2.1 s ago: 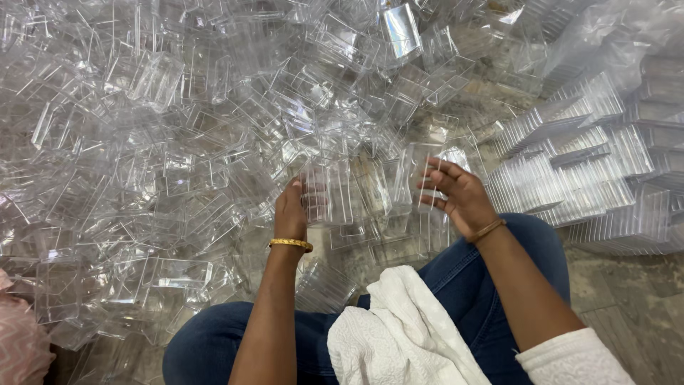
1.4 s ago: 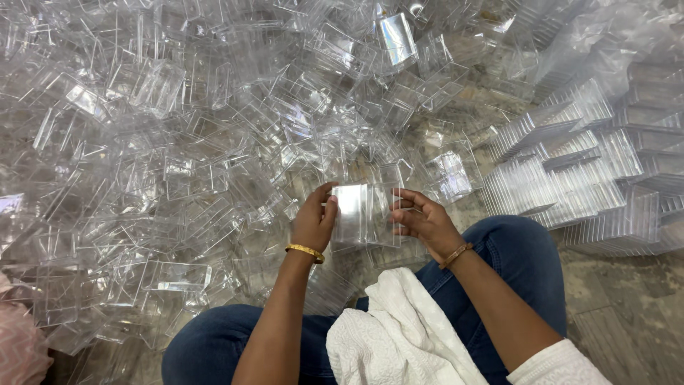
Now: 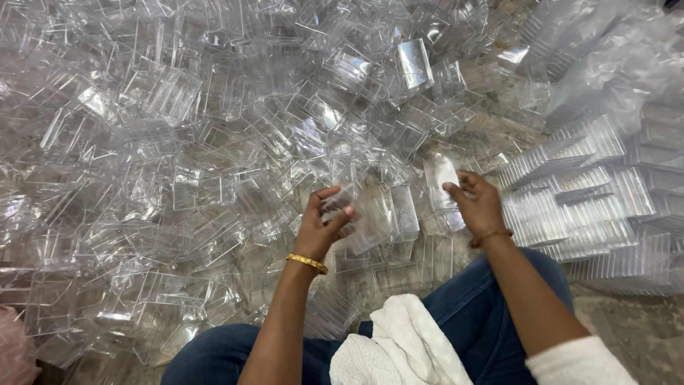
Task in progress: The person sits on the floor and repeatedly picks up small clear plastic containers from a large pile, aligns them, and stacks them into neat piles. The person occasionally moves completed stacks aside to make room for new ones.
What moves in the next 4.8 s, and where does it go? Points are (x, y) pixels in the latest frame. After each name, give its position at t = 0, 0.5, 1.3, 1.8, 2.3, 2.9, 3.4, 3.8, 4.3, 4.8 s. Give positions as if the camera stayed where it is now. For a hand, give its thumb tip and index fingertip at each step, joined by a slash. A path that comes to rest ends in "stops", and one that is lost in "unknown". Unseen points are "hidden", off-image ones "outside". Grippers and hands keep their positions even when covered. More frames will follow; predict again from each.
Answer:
stack of clear plastic containers: (366, 219) (381, 240) (331, 195) (331, 192) (335, 194) (354, 216) (370, 232) (365, 229) (372, 237) (351, 212)
clear plastic container: (441, 182) (383, 225) hidden hidden hidden hidden hidden hidden hidden hidden
clear plastic container: hidden hidden (398, 210) (398, 210) (398, 210) (417, 190) (384, 211) hidden hidden hidden
left hand: (351, 210)/(338, 191) (376, 238)/(365, 190) (314, 195)/(295, 165) (317, 195)/(296, 161) (321, 194)/(293, 157) (332, 188)/(326, 173) (350, 199)/(355, 180) (341, 199)/(342, 184) (350, 204)/(357, 189) (323, 192)/(318, 169)
right hand: (445, 183)/(443, 174) (408, 214)/(385, 213) (379, 268)/(387, 237) (353, 311)/(364, 299) (360, 276)/(357, 268) (431, 179)/(434, 172) (404, 206)/(396, 205) (466, 178)/(464, 164) (421, 232)/(412, 207) (414, 158)/(422, 147)

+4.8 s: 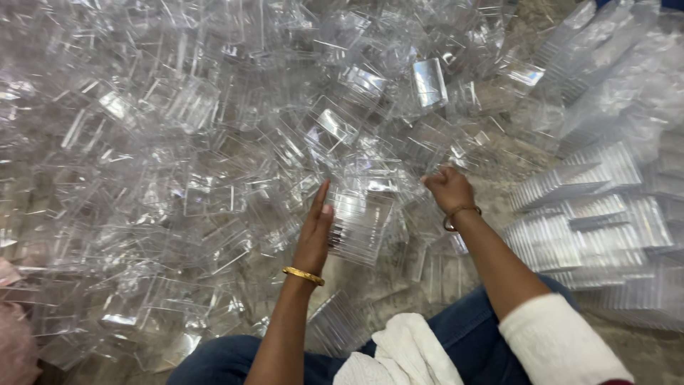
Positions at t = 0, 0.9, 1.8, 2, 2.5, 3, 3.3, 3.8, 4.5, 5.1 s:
stack of clear plastic containers: (358, 226) (319, 204) (350, 216) (362, 245) (367, 247) (368, 245) (376, 245) (377, 276) (359, 243) (385, 276)
clear plastic container: hidden (427, 217) (427, 217) (437, 211) (388, 222) hidden hidden hidden hidden hidden
clear plastic container: hidden hidden hidden hidden hidden (414, 200) (406, 209) (390, 250) hidden hidden
left hand: (332, 204)/(328, 180) (285, 194)/(271, 173) (324, 196)/(318, 175) (350, 209)/(353, 190) (344, 215)/(352, 206) (347, 216)/(352, 201) (355, 225)/(363, 207) (374, 252)/(376, 218) (343, 212)/(337, 190) (380, 242)/(382, 212)
right hand: (423, 174)/(432, 163) (386, 292)/(381, 290) (431, 265)/(425, 258) (457, 221)/(452, 213) (409, 226)/(402, 216) (431, 227)/(425, 221) (431, 244)/(424, 245) (432, 275)/(402, 253) (441, 205)/(468, 187) (422, 236)/(406, 217)

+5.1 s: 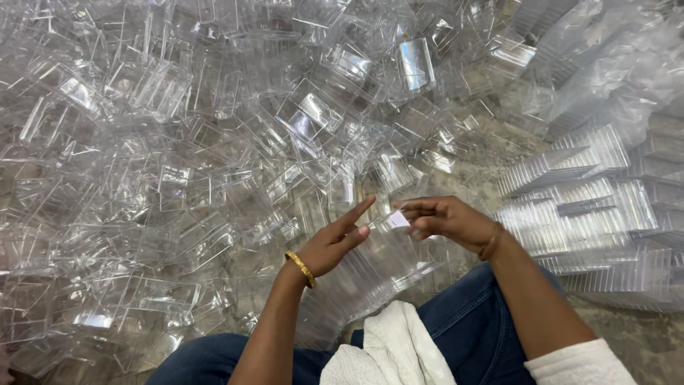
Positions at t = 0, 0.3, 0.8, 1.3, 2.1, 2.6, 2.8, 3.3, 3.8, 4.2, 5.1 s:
stack of clear plastic containers: (374, 265) (359, 252) (334, 197) (335, 191) (336, 210) (358, 236) (366, 242) (641, 360) (610, 307) (627, 291) outside
clear plastic container: hidden hidden (423, 211) (375, 236) hidden hidden hidden hidden hidden hidden hidden
left hand: (369, 232)/(370, 201) (344, 208)/(340, 186) (301, 184)/(281, 174) (306, 184)/(286, 176) (289, 188)/(319, 164) (321, 189)/(346, 172) (329, 195)/(353, 182) (307, 198)/(320, 190) (281, 210)/(292, 203) (275, 209)/(288, 204) (257, 224)/(265, 211)
right hand: (411, 224)/(395, 205) (395, 213)/(398, 204) (401, 247)/(401, 216) (394, 231)/(401, 209) (354, 267)/(350, 245) (378, 272)/(422, 177) (384, 278)/(426, 185) outside/(635, 352) (621, 325)/(577, 298) (660, 313)/(600, 286) outside

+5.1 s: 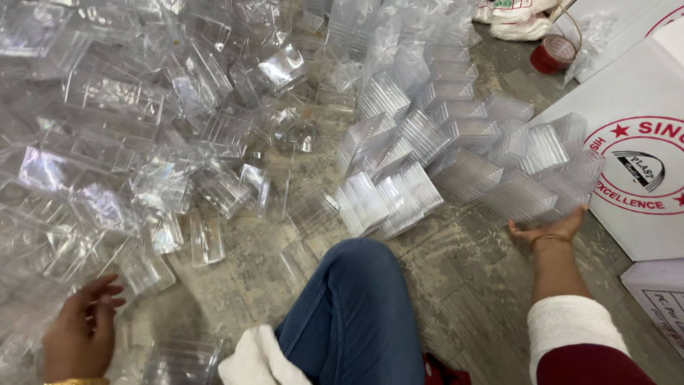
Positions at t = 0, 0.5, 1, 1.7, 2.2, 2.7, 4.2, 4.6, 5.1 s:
stack of clear plastic containers: (520, 199) (510, 170) (518, 161) (518, 161) (518, 161) hidden hidden hidden hidden
stack of clear plastic containers: (361, 203) (355, 212) (392, 227) (417, 234) (458, 266) (507, 263) hidden hidden hidden
stack of clear plastic containers: (406, 201) (403, 203) (432, 205) (451, 206) (492, 229) (527, 205) hidden hidden hidden
stack of clear plastic containers: (366, 142) (366, 142) (366, 142) (375, 136) (454, 185) (475, 175) hidden hidden hidden
left hand: (108, 296)/(115, 276) (324, 180)/(293, 180) (381, 209)/(352, 208) (347, 130)/(338, 137) (440, 199)/(408, 184) (483, 216)/(452, 175) (105, 204)/(92, 185) (82, 211)/(52, 196) (151, 225)/(91, 201)
right hand: (591, 202)/(551, 205) (542, 161)/(506, 162) (526, 220)/(525, 217) (412, 257)/(465, 232) (449, 281)/(498, 259) (519, 201)/(547, 187) (309, 228)/(304, 180) (314, 190)/(313, 184) (311, 180)/(310, 174)

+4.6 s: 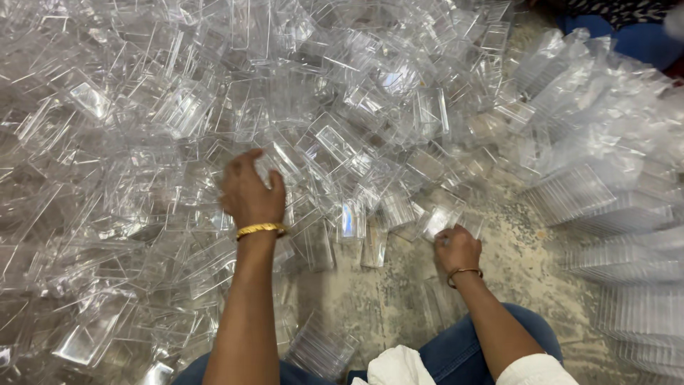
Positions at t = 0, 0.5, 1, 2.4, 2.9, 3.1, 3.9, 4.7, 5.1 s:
stack of clear plastic containers: hidden hidden hidden (336, 233) (374, 257) (360, 250) (375, 276) (372, 247) (364, 272)
clear plastic container: (440, 222) (446, 219) (437, 193) hidden hidden hidden hidden hidden hidden
clear plastic container: hidden hidden hidden (464, 236) (464, 236) (464, 236) (464, 236) (461, 242) (388, 242)
left hand: (272, 175)/(259, 155) (300, 205)/(271, 168) (308, 198)/(315, 177) (332, 204)/(312, 195) (373, 227)/(363, 206) (359, 216)/(357, 200) (385, 246)/(386, 224) (362, 221)/(358, 203) (369, 228)/(360, 206)
right hand: (435, 235)/(436, 230) (439, 226)/(440, 220) (434, 224)/(431, 213) (378, 287)/(374, 276) (399, 243)/(388, 233) (390, 240)/(375, 231) (397, 267)/(387, 262) (462, 222)/(479, 218) (417, 236)/(409, 223)

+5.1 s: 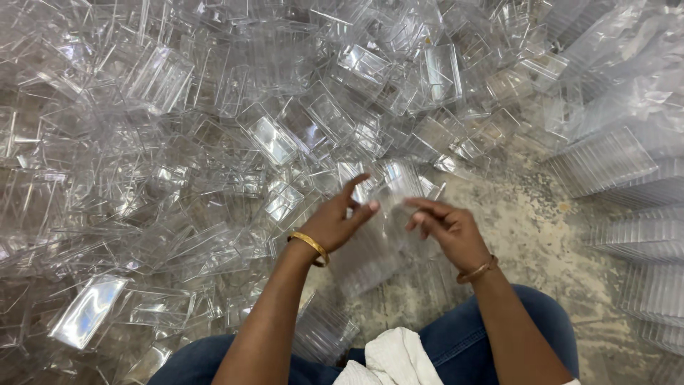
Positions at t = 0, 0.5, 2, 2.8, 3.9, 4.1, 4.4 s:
stack of clear plastic containers: (363, 255) (365, 241) (339, 248) (406, 232) (614, 226) stops
clear plastic container: (402, 179) (402, 179) (422, 193) hidden hidden hidden hidden
left hand: (373, 204)/(365, 180) (358, 190)/(366, 177) (348, 193)/(349, 181) (349, 175)/(346, 159) (301, 168)/(308, 151) (285, 168)/(285, 147) (283, 178)/(274, 153)
right hand: (425, 211)/(417, 197) (418, 202)/(411, 187) (431, 220)/(427, 207) (426, 248)/(443, 203) (261, 327)/(231, 319) (249, 306)/(224, 297) (341, 218)/(323, 208)

